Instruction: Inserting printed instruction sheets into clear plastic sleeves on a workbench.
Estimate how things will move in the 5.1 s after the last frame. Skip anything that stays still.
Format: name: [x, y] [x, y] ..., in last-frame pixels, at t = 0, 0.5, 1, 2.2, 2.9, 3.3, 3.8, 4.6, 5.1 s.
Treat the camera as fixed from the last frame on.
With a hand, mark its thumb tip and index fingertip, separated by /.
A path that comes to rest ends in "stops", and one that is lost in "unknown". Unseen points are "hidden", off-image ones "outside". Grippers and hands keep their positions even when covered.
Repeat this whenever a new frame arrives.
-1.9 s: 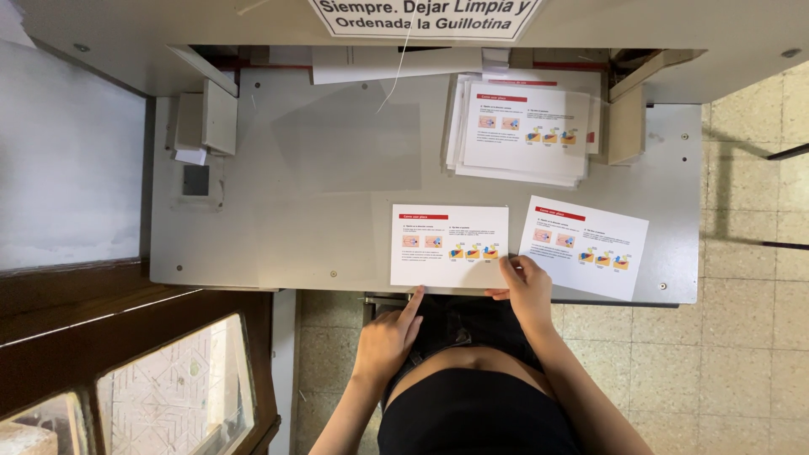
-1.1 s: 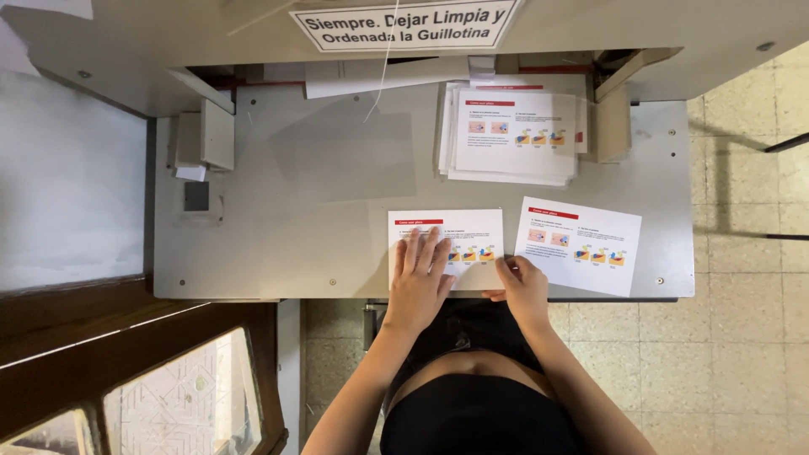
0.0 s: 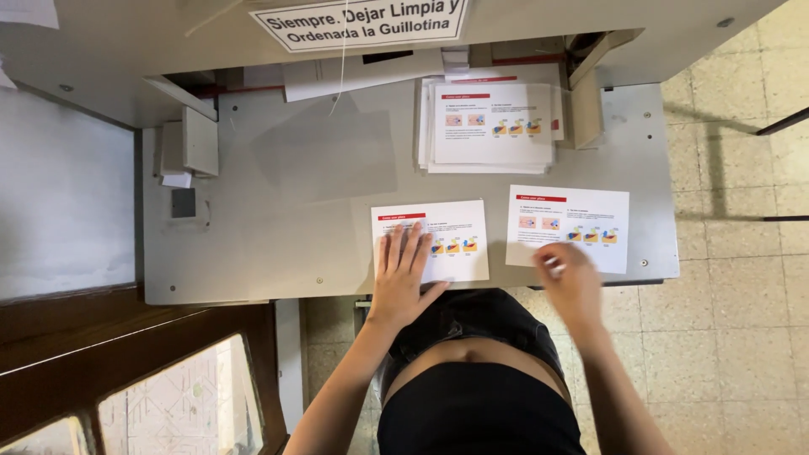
printed instruction sheet: [430, 243] [431, 244] [431, 244] [431, 244] [431, 244] [431, 244] [431, 244] [440, 261] [439, 260]
clear plastic sleeve: hidden [310, 253] [372, 246] [431, 249] [431, 247] [431, 246] [431, 247] [440, 261] [439, 260]
left hand: [447, 285]/[427, 235] [340, 301]/[332, 279] [322, 305]/[319, 297] [383, 280]/[380, 278] [388, 276]/[379, 276] [375, 280]/[368, 280] [356, 297]/[356, 287] [438, 258]/[426, 216] [410, 261]/[372, 229]
right hand: [536, 261]/[539, 257] [526, 260]/[528, 256] [444, 290]/[428, 269] [484, 264]/[479, 277] [483, 263]/[481, 272] [480, 262]/[485, 269] [499, 268]/[508, 270] [494, 290]/[490, 293] [494, 288]/[495, 283]

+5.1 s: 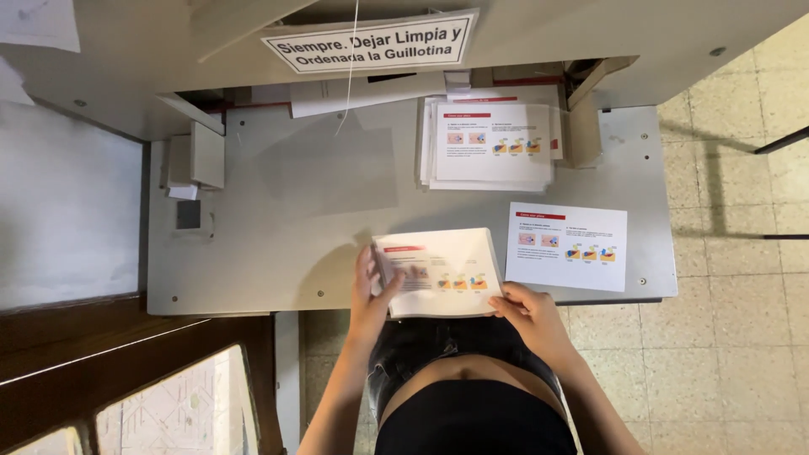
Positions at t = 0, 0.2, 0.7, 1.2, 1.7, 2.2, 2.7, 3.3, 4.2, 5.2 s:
printed instruction sheet: [437, 273] [439, 261] [454, 269] [455, 282] [501, 184] [477, 153] stops
clear plastic sleeve: [437, 273] [439, 261] [454, 269] [456, 282] [501, 184] [480, 152] stops
printed instruction sheet: [566, 246] [566, 246] [566, 246] [566, 246] [566, 246] [566, 246] [568, 248] [588, 260] [590, 263] [587, 255]
clear plastic sleeve: hidden hidden hidden hidden [330, 174] [331, 174] [329, 174] [334, 174] [341, 194] [333, 214]
left hand: [408, 274]/[372, 242] [401, 260]/[385, 245] [414, 276]/[406, 264] [397, 271]/[420, 277] [355, 206]/[337, 188] [339, 192]/[322, 164] [306, 185]/[248, 185] [308, 199]/[278, 178] [363, 288]/[339, 256] [342, 250]/[264, 237]
right hand: [492, 302]/[492, 297] [500, 291]/[497, 287] [505, 278]/[508, 270] [494, 296]/[492, 288] [533, 183]/[537, 184] [533, 170]/[571, 140] [576, 264]/[637, 241] [601, 280]/[691, 282] [647, 290]/[652, 296] [636, 294]/[655, 288]

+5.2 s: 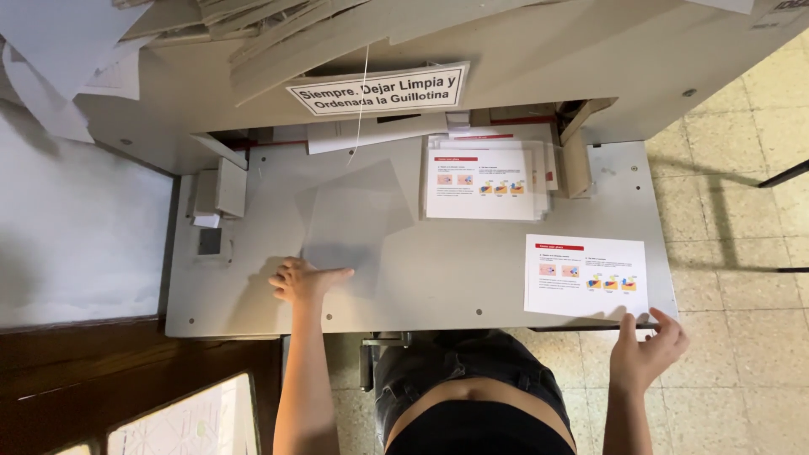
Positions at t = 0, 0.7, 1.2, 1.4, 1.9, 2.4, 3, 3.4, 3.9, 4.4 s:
printed instruction sheet: [585, 278] [588, 277] [588, 278] [590, 276] [584, 281] [586, 285] [590, 274] [583, 267] [573, 268] [448, 277]
clear plastic sleeve: [345, 240] [356, 248] [356, 246] [359, 248] [376, 245] [382, 253] [375, 261] [381, 267] [423, 273] [438, 287]
left hand: [352, 274]/[281, 261] [357, 273]/[313, 283] [324, 287]/[322, 283] [332, 293]/[330, 288] [393, 317]/[397, 310] [361, 286]/[365, 274] [260, 289]/[219, 288] [450, 337]/[428, 288] [438, 347]/[429, 294] [448, 351]/[462, 316]
right hand: [634, 316]/[653, 310] [604, 308]/[659, 304] [602, 316]/[659, 308] [605, 315]/[663, 307] [634, 309]/[646, 312] [638, 317]/[650, 316] [612, 331]/[625, 326] [604, 326]/[623, 321] [597, 330]/[608, 321] [492, 305]/[495, 297]

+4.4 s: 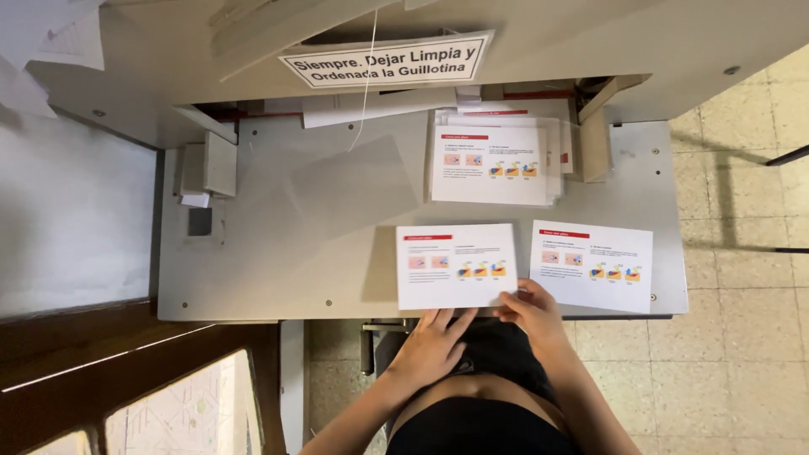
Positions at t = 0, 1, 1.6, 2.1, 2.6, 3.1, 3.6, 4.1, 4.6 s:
left hand: [456, 343]/[471, 309] [402, 300]/[407, 305] stops
right hand: [502, 296]/[504, 287] [504, 283]/[511, 260] stops

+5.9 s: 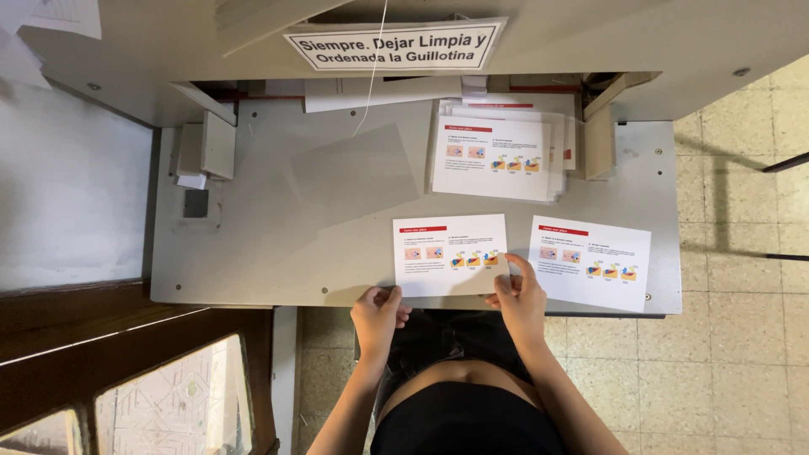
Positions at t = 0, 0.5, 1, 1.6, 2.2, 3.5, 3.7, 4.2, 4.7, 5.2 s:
left hand: [399, 289]/[400, 299] [396, 290]/[378, 299] [428, 257]/[427, 231] [442, 268]/[429, 230] [448, 303]/[421, 252] [397, 316]/[397, 295] stops
right hand: [501, 279]/[507, 258] [499, 277]/[510, 259] [497, 252]/[498, 232] [465, 265]/[481, 228] [512, 271]/[518, 265] [510, 285]/[516, 273] [510, 286]/[515, 274] stops

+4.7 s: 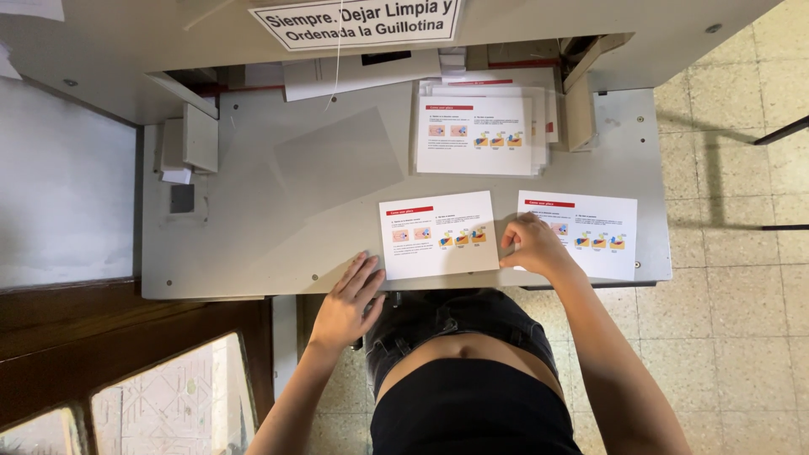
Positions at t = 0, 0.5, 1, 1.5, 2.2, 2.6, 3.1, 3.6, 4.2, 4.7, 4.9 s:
left hand: [385, 294]/[386, 274] [385, 295]/[386, 275] [387, 286]/[387, 269] [392, 212]/[397, 202] [393, 215]/[401, 207] [393, 215]/[401, 208] [369, 258]/[381, 242] [396, 291]/[389, 263] [432, 294]/[430, 292] [439, 302]/[447, 287] [433, 300]/[446, 280]
right hand: [501, 267]/[507, 249] [500, 266]/[507, 249] [502, 258]/[506, 247] [452, 195]/[443, 194] [446, 198]/[441, 196] [447, 197]/[441, 196] [521, 229]/[508, 220] [506, 277]/[499, 253] [442, 201]/[445, 197] [430, 196]/[437, 191] [431, 197]/[437, 190]

